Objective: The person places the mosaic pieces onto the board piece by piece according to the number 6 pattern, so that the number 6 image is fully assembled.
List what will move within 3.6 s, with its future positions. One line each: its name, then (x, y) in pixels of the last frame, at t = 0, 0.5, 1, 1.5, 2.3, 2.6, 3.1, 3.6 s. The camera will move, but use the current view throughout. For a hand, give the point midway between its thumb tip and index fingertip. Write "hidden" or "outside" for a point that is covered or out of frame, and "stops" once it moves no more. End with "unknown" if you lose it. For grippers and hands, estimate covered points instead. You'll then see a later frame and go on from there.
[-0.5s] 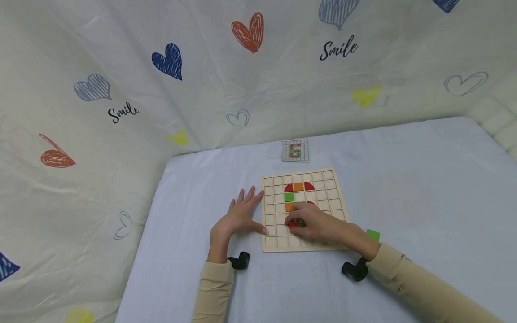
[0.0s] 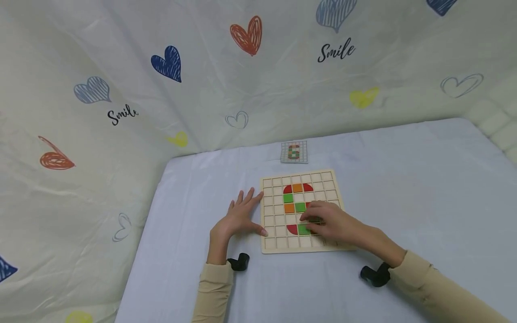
green square mosaic tile: (372, 236) (371, 236) (371, 236) (372, 236) (362, 225) (356, 221) (336, 216) hidden
right hand: (311, 226) (345, 227) (373, 234) (375, 239) (371, 227) (365, 222) (344, 219) unknown

